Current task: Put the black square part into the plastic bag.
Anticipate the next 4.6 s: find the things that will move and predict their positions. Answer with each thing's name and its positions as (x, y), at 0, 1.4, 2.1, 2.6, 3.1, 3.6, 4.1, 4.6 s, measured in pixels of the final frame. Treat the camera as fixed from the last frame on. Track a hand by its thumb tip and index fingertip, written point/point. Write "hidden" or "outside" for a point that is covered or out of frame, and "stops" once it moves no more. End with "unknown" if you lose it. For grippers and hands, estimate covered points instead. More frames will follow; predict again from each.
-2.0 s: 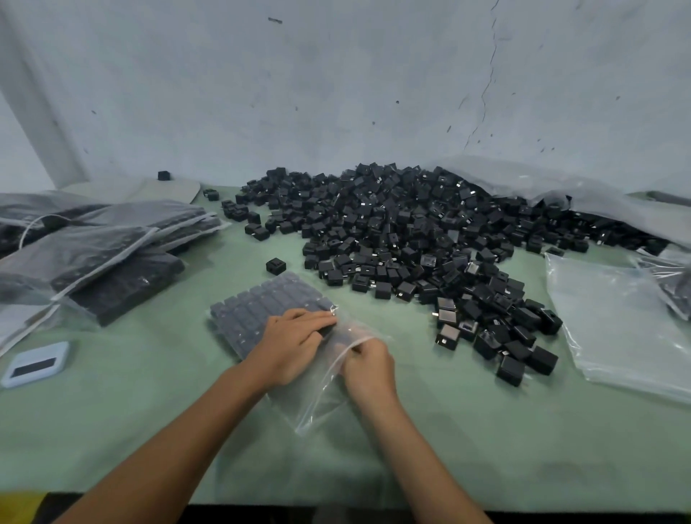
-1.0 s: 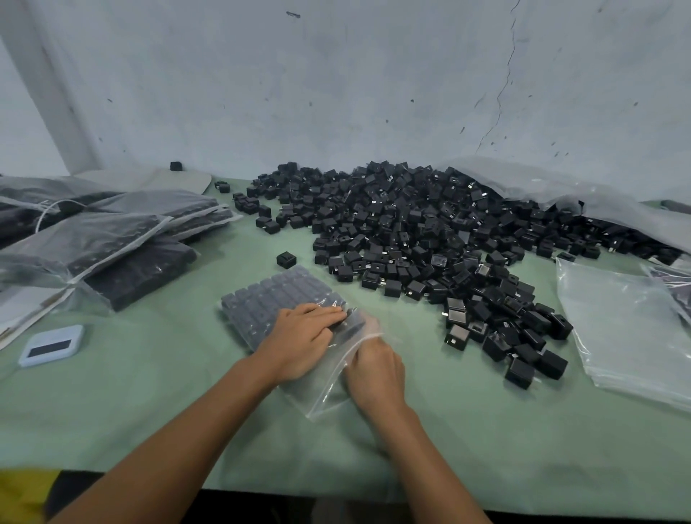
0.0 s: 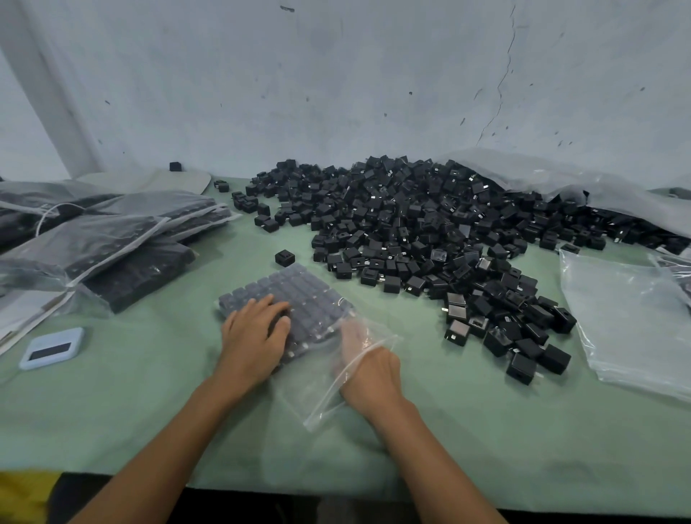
clear zip bag with rows of black parts: (304, 335) (317, 313) (309, 315) (309, 315) (311, 317) stops
black square charger plug: (458, 333) (455, 336) (346, 349) (334, 358) (318, 360) (303, 362) hidden hidden
left hand: (282, 314)/(287, 300) (301, 323)/(304, 325) (322, 357)/(307, 380) (323, 377)/(309, 389) (324, 378)/(312, 391) (284, 363)/(292, 348) (287, 374)/(302, 350) (288, 374)/(297, 353)
right hand: (347, 355)/(340, 330) (445, 342)/(442, 327) (338, 363)/(338, 349) (334, 378)/(311, 368) (322, 368)/(303, 354) (299, 365)/(305, 345) (299, 363)/(298, 351) (442, 325)/(432, 313)

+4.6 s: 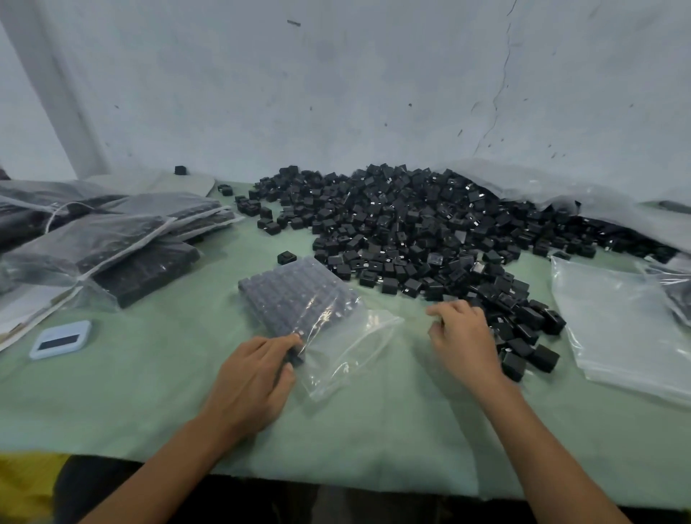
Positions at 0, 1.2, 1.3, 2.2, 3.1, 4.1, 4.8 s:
left hand: (289, 366)/(297, 347) (286, 368)/(297, 348) (285, 368)/(297, 346) (286, 371)/(300, 348) (286, 363)/(295, 338) (299, 360)/(324, 327) (299, 354)/(317, 332)
right hand: (437, 324)/(428, 312) (350, 351)/(341, 360) (339, 348)/(327, 358) (310, 343)/(314, 345) (312, 355)/(311, 347) (333, 336)/(333, 350) (339, 347)/(325, 352)

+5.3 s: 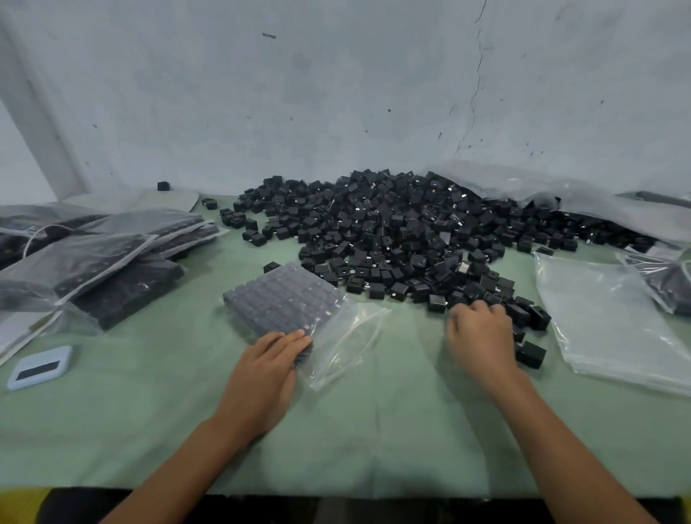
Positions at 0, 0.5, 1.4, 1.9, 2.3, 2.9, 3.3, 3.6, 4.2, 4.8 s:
black square charger plug: (448, 336) (422, 334) (351, 340) (339, 339) hidden hidden hidden hidden hidden hidden
black square charger plug: (458, 326) (458, 326) (458, 326) (458, 326) (458, 326) (458, 326) (458, 326) (458, 326) (389, 348) (345, 334)
left hand: (287, 365)/(303, 343) (288, 367)/(302, 344) (287, 369)/(307, 342) (284, 374)/(305, 343) (285, 376)/(311, 347) (293, 370)/(315, 338) (298, 365)/(319, 336) (299, 368)/(319, 335) (299, 363)/(320, 335) (302, 366)/(327, 335)
right hand: (455, 317)/(454, 315) (416, 326)/(423, 326) (334, 344)/(329, 342) (319, 344)/(314, 330) (328, 350)/(318, 326) (329, 340)/(322, 330) (336, 344)/(320, 328) (390, 338)/(371, 332) (383, 343)/(378, 333) (331, 335)/(334, 334)

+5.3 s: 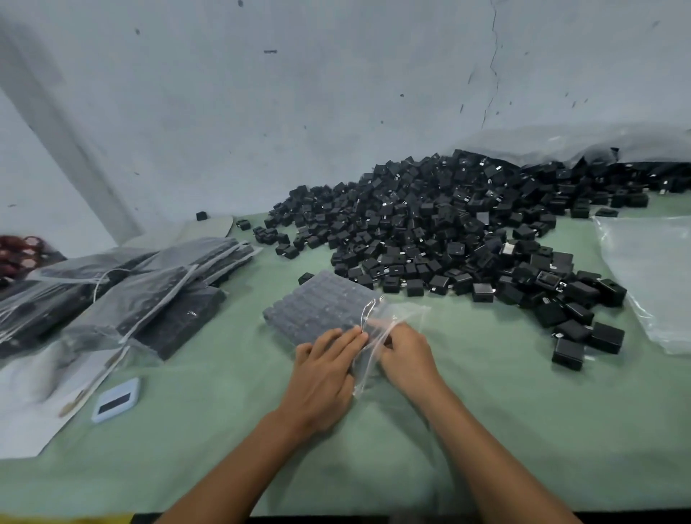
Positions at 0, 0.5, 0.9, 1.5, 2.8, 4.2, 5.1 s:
black square charger plug: (568, 353) (568, 353) (568, 353) (561, 355) (395, 331) hidden hidden
left hand: (344, 372)/(363, 341) (345, 376)/(367, 336) (348, 371)/(368, 335) (349, 368)/(368, 327) (350, 371)/(366, 330) (345, 355)/(368, 326) (360, 327)/(372, 310)
right hand: (374, 344)/(366, 328) (383, 337)/(385, 340) (379, 349)/(373, 343) (557, 375)/(549, 347) (384, 334)/(389, 329) (388, 332)/(390, 333) (391, 354)/(384, 348)

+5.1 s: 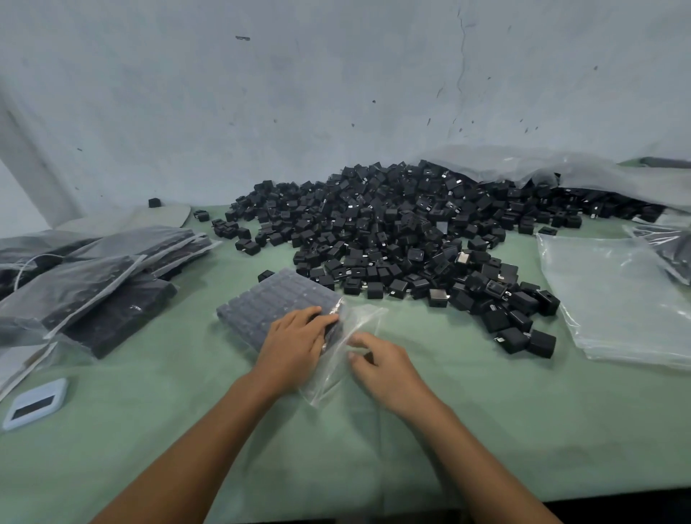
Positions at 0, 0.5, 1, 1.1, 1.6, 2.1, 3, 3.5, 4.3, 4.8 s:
black square charger plug: (512, 339) (512, 336) (388, 347) (369, 340) (355, 327) hidden hidden hidden hidden hidden
black square charger plug: hidden hidden hidden hidden hidden hidden hidden hidden (450, 336) (360, 340)
right hand: (351, 355)/(344, 349) (516, 351)/(506, 322) (383, 351)/(381, 338) (363, 343)/(363, 339) (351, 324)/(356, 322) (360, 332)/(353, 322) (346, 347)/(350, 337) (514, 332)/(512, 317) (452, 329)/(441, 327) (358, 352)/(355, 334)

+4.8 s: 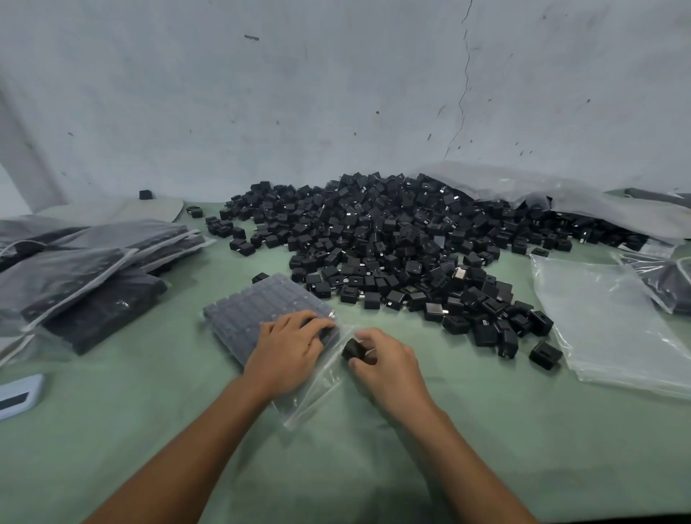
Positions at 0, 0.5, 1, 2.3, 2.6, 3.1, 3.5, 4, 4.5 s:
clear zip bag with rows of black parts: (286, 337) (284, 337) (285, 338) (284, 339) (286, 336) (295, 330) (300, 327) (299, 328) (284, 325)
black square charger plug: (507, 342) (507, 342) (507, 342) (507, 342) (507, 342) (507, 342) (510, 351) (512, 362) (349, 373)
left hand: (317, 333)/(332, 319) (317, 332)/(331, 319) (315, 333)/(331, 321) (315, 333)/(329, 318) (303, 346)/(300, 323) (309, 353)/(299, 322) (314, 346)/(302, 322) (299, 351)/(301, 345) (341, 378)/(319, 368)
right hand: (352, 362)/(351, 344) (350, 343)/(365, 316) (348, 337)/(358, 335) (364, 336)/(364, 336) (360, 336)/(361, 338) (360, 339)/(366, 341) (459, 342)/(463, 327) (506, 373)/(510, 351) (350, 384)/(347, 353)

